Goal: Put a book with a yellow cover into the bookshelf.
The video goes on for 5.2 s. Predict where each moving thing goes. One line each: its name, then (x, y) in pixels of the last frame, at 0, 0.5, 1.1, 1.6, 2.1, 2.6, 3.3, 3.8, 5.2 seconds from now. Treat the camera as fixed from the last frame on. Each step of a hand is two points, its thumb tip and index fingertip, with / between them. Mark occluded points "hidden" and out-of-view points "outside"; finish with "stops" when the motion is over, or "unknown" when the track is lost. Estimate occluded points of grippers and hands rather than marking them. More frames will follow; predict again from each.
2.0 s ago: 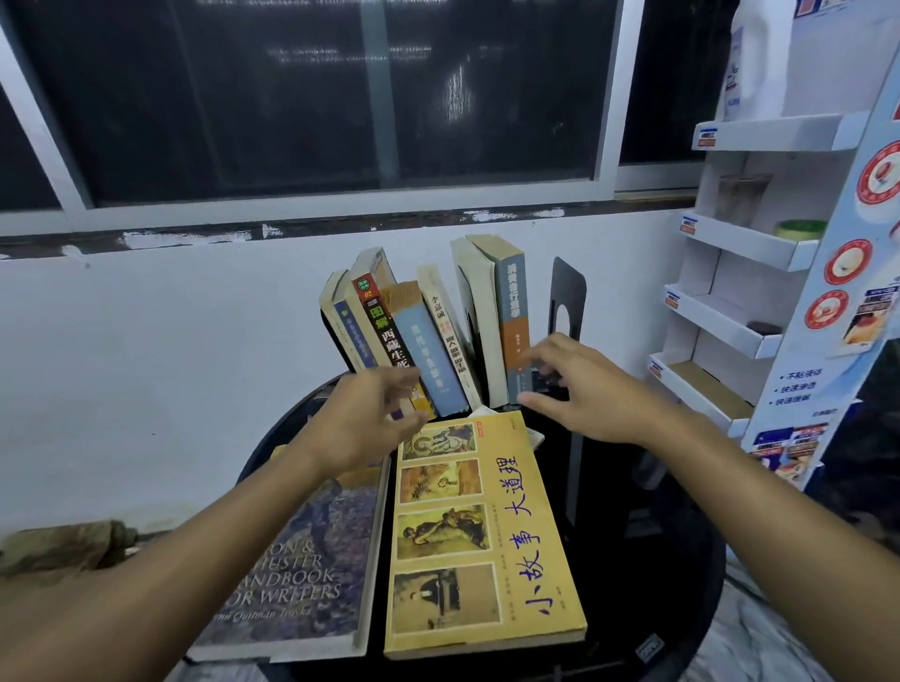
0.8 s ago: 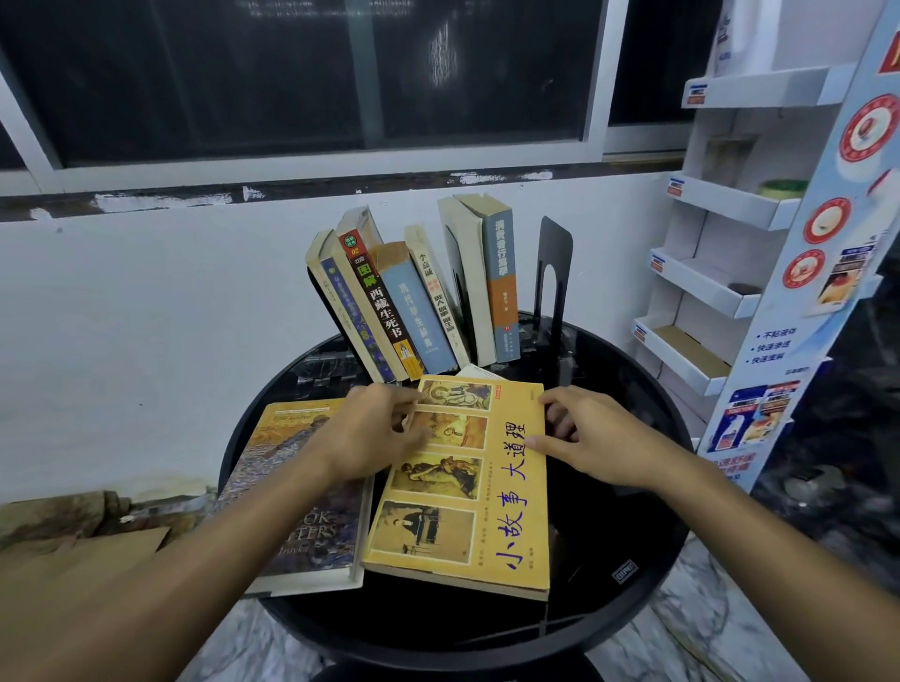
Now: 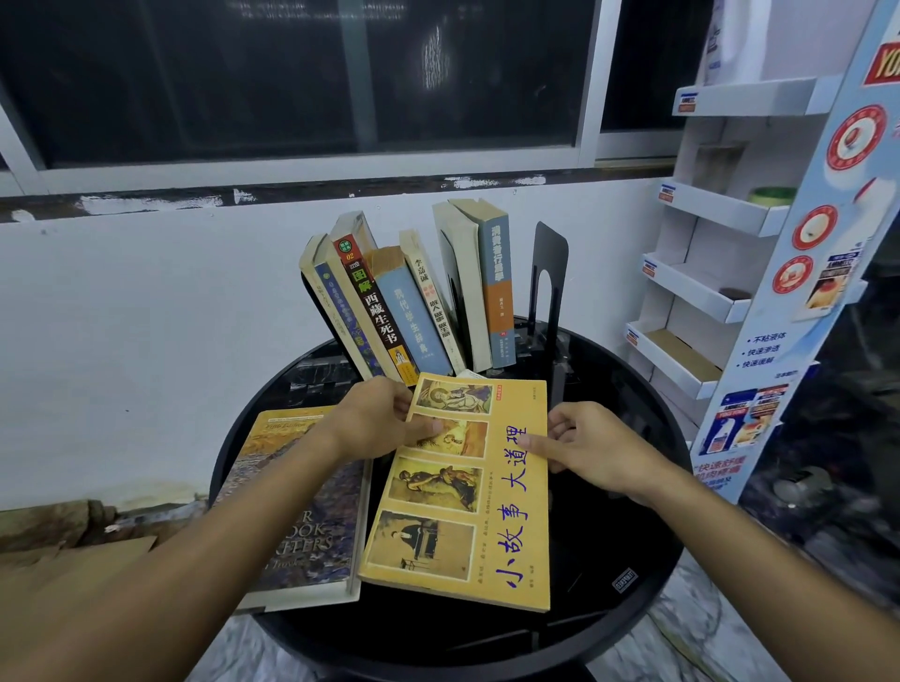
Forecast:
yellow paperback with four pictures: (463, 481) (463, 417) (455, 346) (453, 344) (533, 322) (579, 308) (554, 288) (527, 267) (511, 275)
left hand: (444, 427)/(430, 418) (402, 359)/(407, 328) (377, 305)/(377, 260) (380, 299)/(386, 259) (460, 276)/(448, 222) (493, 254)/(489, 193) (498, 240)/(499, 209) (497, 241)/(493, 209) (495, 241)/(488, 215)
right hand: (518, 440)/(532, 442) (518, 370)/(529, 353) (507, 330)/(524, 298) (509, 285)/(513, 267) (577, 253)/(596, 244) (602, 232)/(628, 235) (567, 218)/(588, 221) (534, 222)/(551, 223) (512, 248)/(503, 244)

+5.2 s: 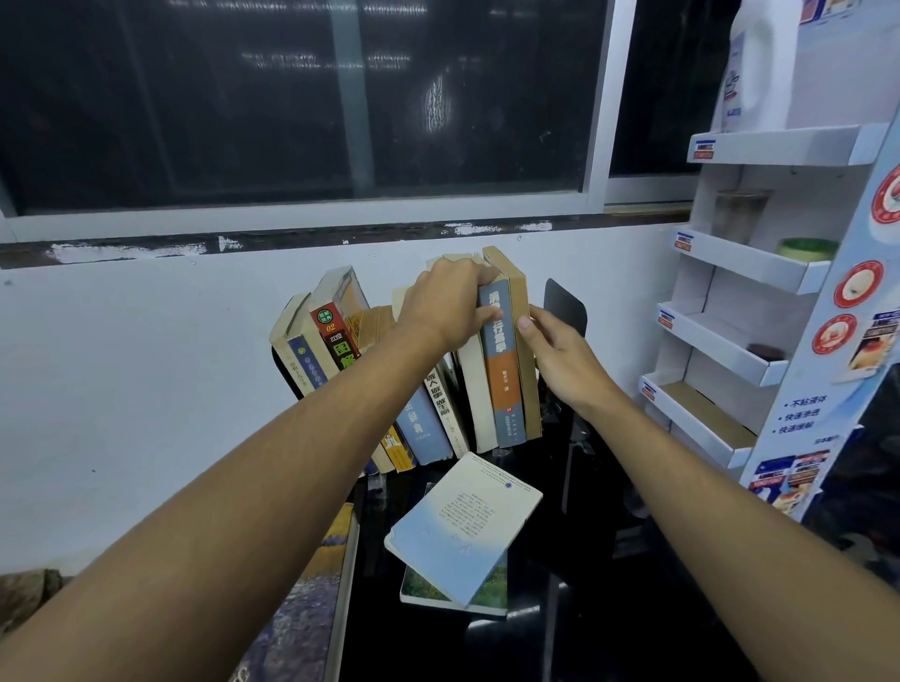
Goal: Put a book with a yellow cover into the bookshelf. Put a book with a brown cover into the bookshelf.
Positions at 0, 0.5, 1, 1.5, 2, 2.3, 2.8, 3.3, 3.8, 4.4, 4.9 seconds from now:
brown hardcover writers' handbook: (302, 612) (302, 612) (302, 612) (302, 612) (274, 622) (277, 616) (295, 621) (296, 622) (289, 594) (257, 496) (264, 508)
left hand: (503, 308)/(495, 277) (503, 309)/(493, 278) (506, 318)/(498, 293) (394, 439)/(389, 380) (172, 671)/(176, 574) outside/(154, 625) outside (198, 674)/outside outside/(164, 654) (116, 636)/(27, 510) (137, 640)/(75, 515)
right hand: (523, 316)/(512, 308) (520, 327)/(509, 315) (513, 336)/(520, 306) (462, 417)/(471, 369) (308, 622)/(343, 569) (265, 668)/(306, 592) outside/(323, 600) outside/(329, 639) (255, 678)/(291, 585) (260, 568)/(300, 468) (251, 567)/(307, 455)

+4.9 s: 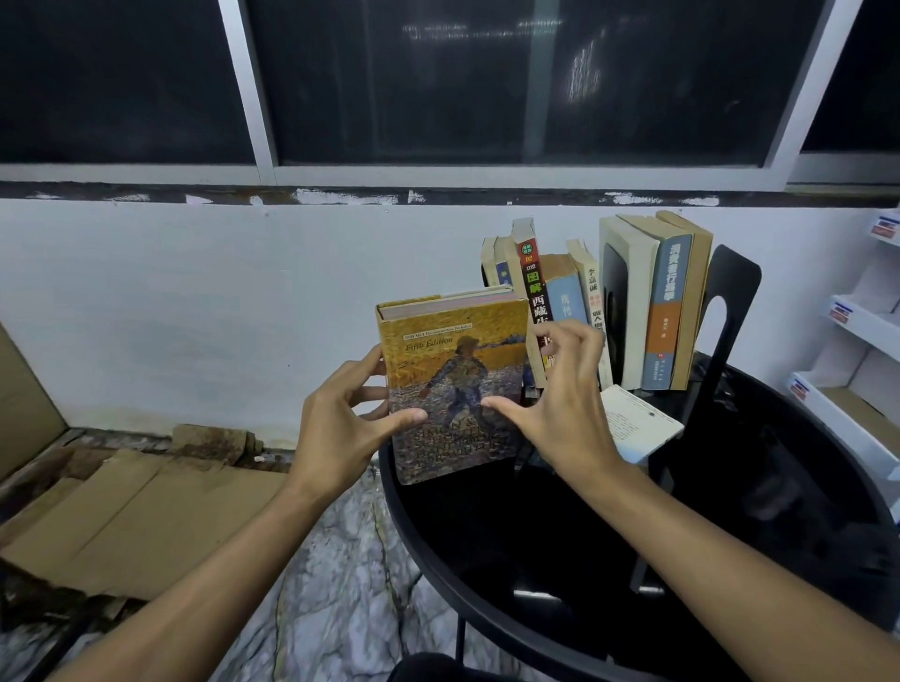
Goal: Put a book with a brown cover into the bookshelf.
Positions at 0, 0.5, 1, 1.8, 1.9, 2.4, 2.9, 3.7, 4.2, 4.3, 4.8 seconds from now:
brown hardcover writers' handbook: (457, 387) (447, 392) (493, 406) (528, 400) (531, 399) (592, 375) (758, 355) (818, 349) (801, 333) (801, 324) (766, 284)
left hand: (422, 417)/(392, 340) (431, 431)/(402, 356) (489, 459)/(473, 376) (539, 460)/(513, 365) (543, 459)/(517, 362) (549, 400)/(538, 325) (639, 323)/(636, 255) (712, 270)/(708, 227) (699, 269)/(685, 229) (696, 269)/(685, 227) (695, 271)/(674, 243)
right hand: (480, 399)/(526, 334) (399, 382)/(474, 328) (505, 382)/(517, 316) (520, 353)/(564, 347) (527, 348)/(571, 347) (610, 315)/(654, 328) (781, 282)/(840, 306) (832, 282)/(885, 302) (810, 260)/(861, 277) (805, 250)/(865, 268) (760, 205)/(810, 220)

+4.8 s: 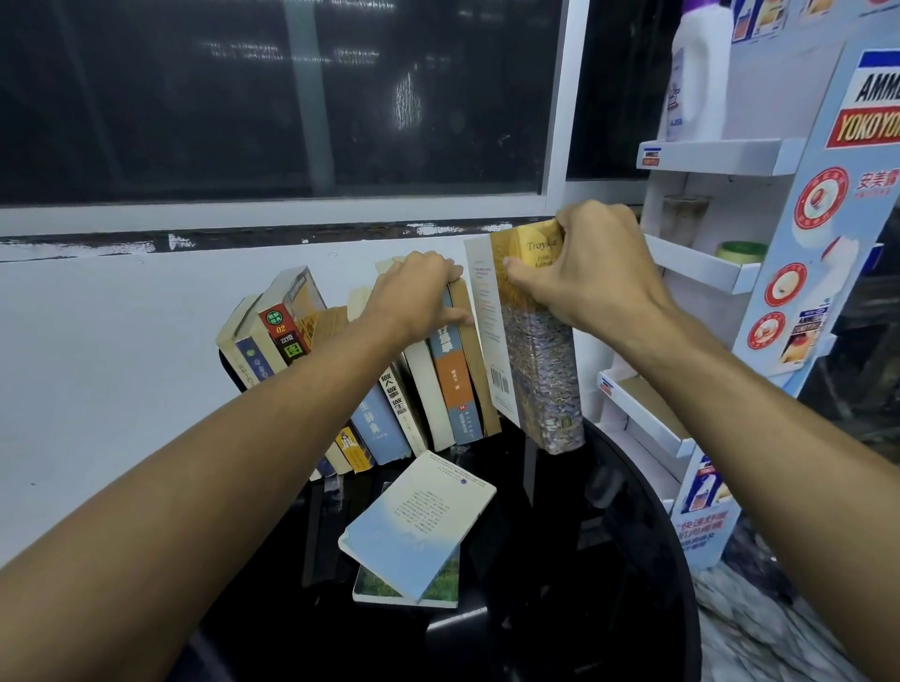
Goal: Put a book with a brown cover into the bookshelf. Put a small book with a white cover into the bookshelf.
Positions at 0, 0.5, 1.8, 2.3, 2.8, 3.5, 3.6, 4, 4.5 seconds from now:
brown hardcover writers' handbook: (529, 337) (498, 331) (490, 358) (489, 357) (491, 357) (461, 350) stops
left hand: (476, 318)/(453, 288) (475, 315)/(451, 294) (477, 315)/(458, 282) (477, 316)/(458, 279) (476, 307)/(463, 265) (385, 513)/(374, 462) (373, 530)/(364, 482) (360, 560)/(364, 529) (390, 512)/(376, 499)
right hand: (507, 253)/(553, 267) (495, 278)/(528, 284) (491, 340)/(486, 288) (493, 338)/(486, 290) (491, 347)/(493, 284) (469, 499)/(483, 477) (464, 516)/(482, 501) (450, 534)/(470, 522) (451, 501)/(476, 497)

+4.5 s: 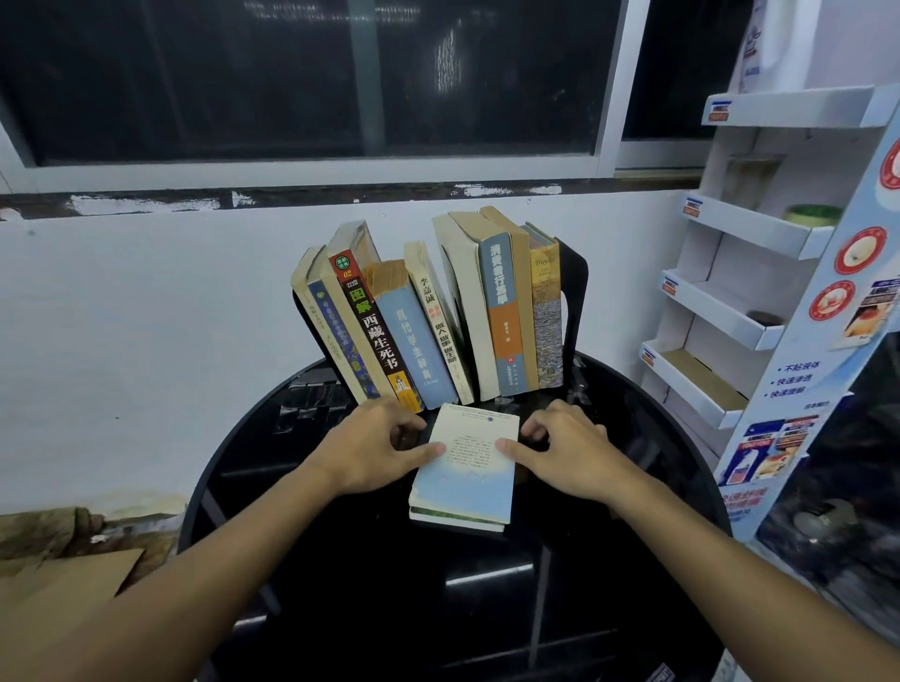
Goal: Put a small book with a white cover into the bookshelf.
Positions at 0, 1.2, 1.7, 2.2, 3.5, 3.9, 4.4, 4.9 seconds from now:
small white and pale blue book: (468, 463) (459, 406) (474, 383) (471, 363) (435, 324) (440, 342) (436, 343) (430, 344)
left hand: (443, 446)/(428, 436) (441, 384)/(437, 353) (436, 314)/(424, 263) (431, 298)/(419, 258) (426, 299)/(415, 268) (426, 299)/(414, 258) (427, 300)/(415, 261) (426, 299)/(416, 268)
right hand: (498, 441)/(520, 442) (487, 372)/(505, 353) (485, 346)/(500, 334) (482, 326)/(495, 313) (448, 328)/(456, 317) (452, 349)/(447, 317) (463, 356)/(452, 316) (459, 352)/(448, 311)

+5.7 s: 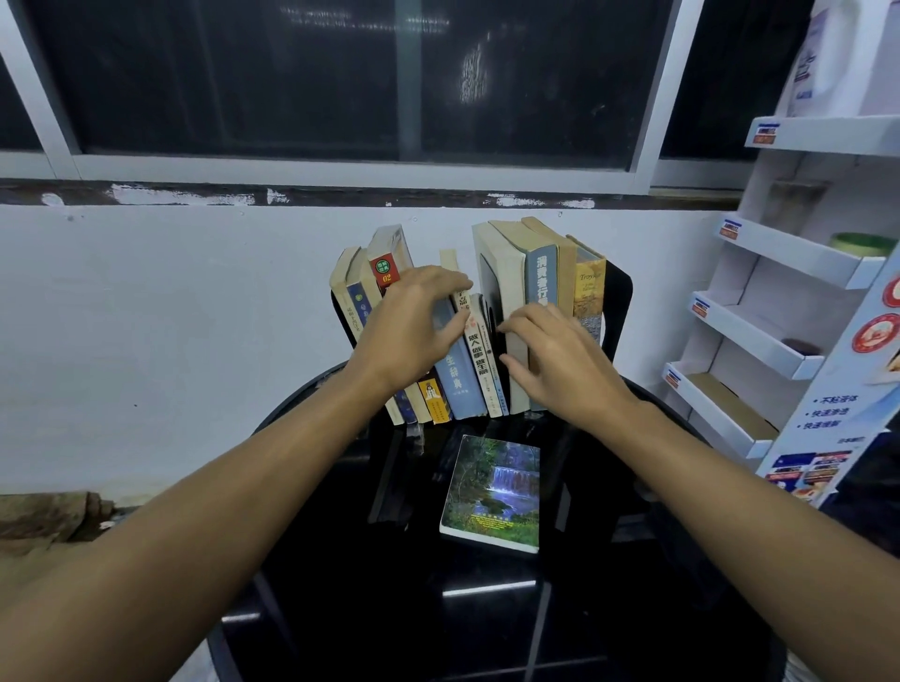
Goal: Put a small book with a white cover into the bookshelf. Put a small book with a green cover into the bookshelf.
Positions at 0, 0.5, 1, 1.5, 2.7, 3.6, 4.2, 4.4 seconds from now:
small green book with waterfall cover: (494, 491) (494, 491) (493, 490) (500, 456) (523, 421) (514, 360) (499, 324) (492, 318)
left hand: (467, 315)/(467, 283) (476, 466)/(461, 434) (486, 476)/(471, 451) (479, 451)/(469, 410) (474, 385)/(459, 310) (463, 316)/(452, 294) stops
right hand: (508, 361)/(506, 333) (523, 465)/(549, 451) (513, 480)/(537, 458) (515, 454)/(521, 413) (536, 404)/(554, 404) (514, 328)/(531, 327) (491, 297)/(502, 296) (487, 309)/(498, 308)

